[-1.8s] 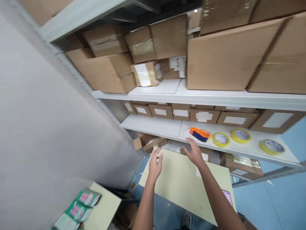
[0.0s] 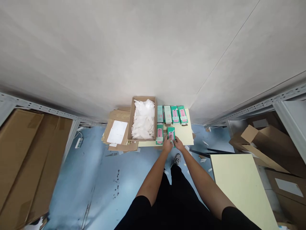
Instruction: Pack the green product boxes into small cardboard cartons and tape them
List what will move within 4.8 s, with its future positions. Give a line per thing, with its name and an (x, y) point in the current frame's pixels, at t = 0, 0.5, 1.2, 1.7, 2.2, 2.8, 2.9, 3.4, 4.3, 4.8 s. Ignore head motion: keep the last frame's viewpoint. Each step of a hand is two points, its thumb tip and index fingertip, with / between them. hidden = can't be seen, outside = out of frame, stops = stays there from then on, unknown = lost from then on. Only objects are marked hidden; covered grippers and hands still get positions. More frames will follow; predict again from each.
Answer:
green product box: (171, 135) (175, 134) (226, 161) outside (279, 214) (261, 199) (262, 201) (258, 196) (263, 201) (264, 202)
left hand: (173, 141)/(172, 136) (172, 141)/(171, 133) (220, 165)/(220, 150) (284, 227)/(291, 215) (267, 212)/(275, 200) (252, 196)/(267, 198) (255, 201)/(266, 204) unknown
right hand: (174, 139)/(173, 135) (176, 140)/(176, 134) (224, 170)/(232, 160) outside (275, 221)/(283, 220) (250, 199)/(258, 199) (253, 202)/(259, 201) (247, 200)/(254, 199) (252, 198)/(259, 199) (256, 200)/(261, 204)

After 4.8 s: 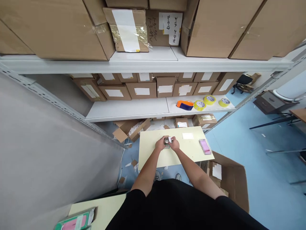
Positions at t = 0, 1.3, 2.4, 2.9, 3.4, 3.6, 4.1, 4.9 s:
green product box: (167, 142) (168, 145) (174, 145) (174, 145) (174, 145) (174, 145) (174, 145) (169, 143)
mint green tumbler: hidden (170, 137) (173, 128) (177, 124) (176, 123) (175, 124) (174, 125) (168, 133)
left hand: (167, 146)/(168, 137) (169, 147)/(167, 139) (178, 126)/(167, 113) (182, 121)/(168, 108) (180, 120)/(165, 105) (179, 120)/(166, 106) (178, 119)/(165, 107) (171, 130)/(169, 121)
right hand: (169, 142)/(171, 139) (170, 135)/(174, 130) (179, 136)/(178, 123) (179, 133)/(182, 118) (177, 135)/(184, 117) (177, 134)/(182, 118) (176, 136)/(182, 119) (173, 141)/(173, 138)

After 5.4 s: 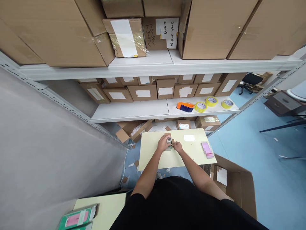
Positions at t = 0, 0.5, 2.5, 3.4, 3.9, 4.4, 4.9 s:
green product box: (169, 144) (168, 144) (168, 144) (145, 137) stops
orange and blue tape dispenser: (185, 107) (185, 107) (185, 107) (185, 107) (185, 107) (182, 105) (174, 107)
left hand: (170, 145)/(170, 137) (164, 140)/(162, 138) (168, 147)/(167, 141) (143, 137)/(140, 134) (158, 128)/(154, 123) (162, 129)/(157, 123) (151, 134)/(144, 128)
right hand: (172, 142)/(173, 146) (173, 144)/(173, 145) (172, 145)/(172, 144) (145, 137)/(146, 134) (173, 131)/(173, 126) (184, 108)/(183, 104) (174, 111)/(175, 106)

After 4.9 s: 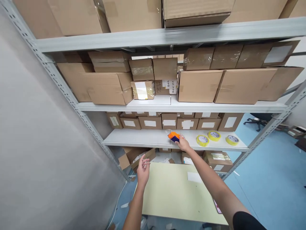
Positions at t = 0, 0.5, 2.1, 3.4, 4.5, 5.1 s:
orange and blue tape dispenser: (175, 137) (180, 173) (206, 203) stops
left hand: (148, 162)/(144, 155) (154, 171)/(150, 163) unknown
right hand: (175, 142)/(177, 137) (183, 180)/(181, 176) outside unknown

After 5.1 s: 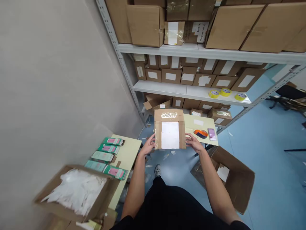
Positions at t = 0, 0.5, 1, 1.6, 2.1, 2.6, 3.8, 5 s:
small cardboard carton with white label: (170, 130) (175, 113) (177, 111) (179, 111) (179, 113) (177, 113) (178, 115) (178, 121)
left hand: (156, 144)/(155, 133) (161, 123)/(163, 116) (165, 118)/(165, 113) (178, 115)/(176, 114) (170, 105)/(168, 104) (170, 112)/(169, 111) (174, 116)/(173, 112) (176, 122)/(173, 117)
right hand: (185, 141)/(184, 134) (185, 125)/(187, 121) (188, 123)/(188, 120) (180, 122)/(179, 120) (187, 118)/(185, 119) (185, 115)/(187, 115) (184, 119)/(186, 115) (182, 125)/(185, 120)

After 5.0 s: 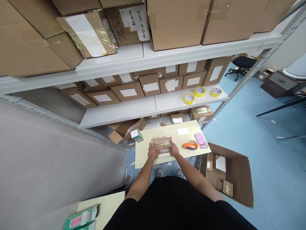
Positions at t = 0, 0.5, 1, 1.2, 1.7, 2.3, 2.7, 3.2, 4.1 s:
orange and blue tape dispenser: (190, 146) (189, 143) (189, 144) (187, 142) (166, 143) (164, 144) (163, 144) stops
right hand: (168, 147)/(169, 139) (191, 146)/(190, 141) (187, 148)/(189, 145) (185, 145)/(187, 142) (164, 146)/(165, 141) (163, 146)/(164, 142) (161, 147)/(163, 143) (160, 143)/(166, 143) (160, 143)/(166, 142)

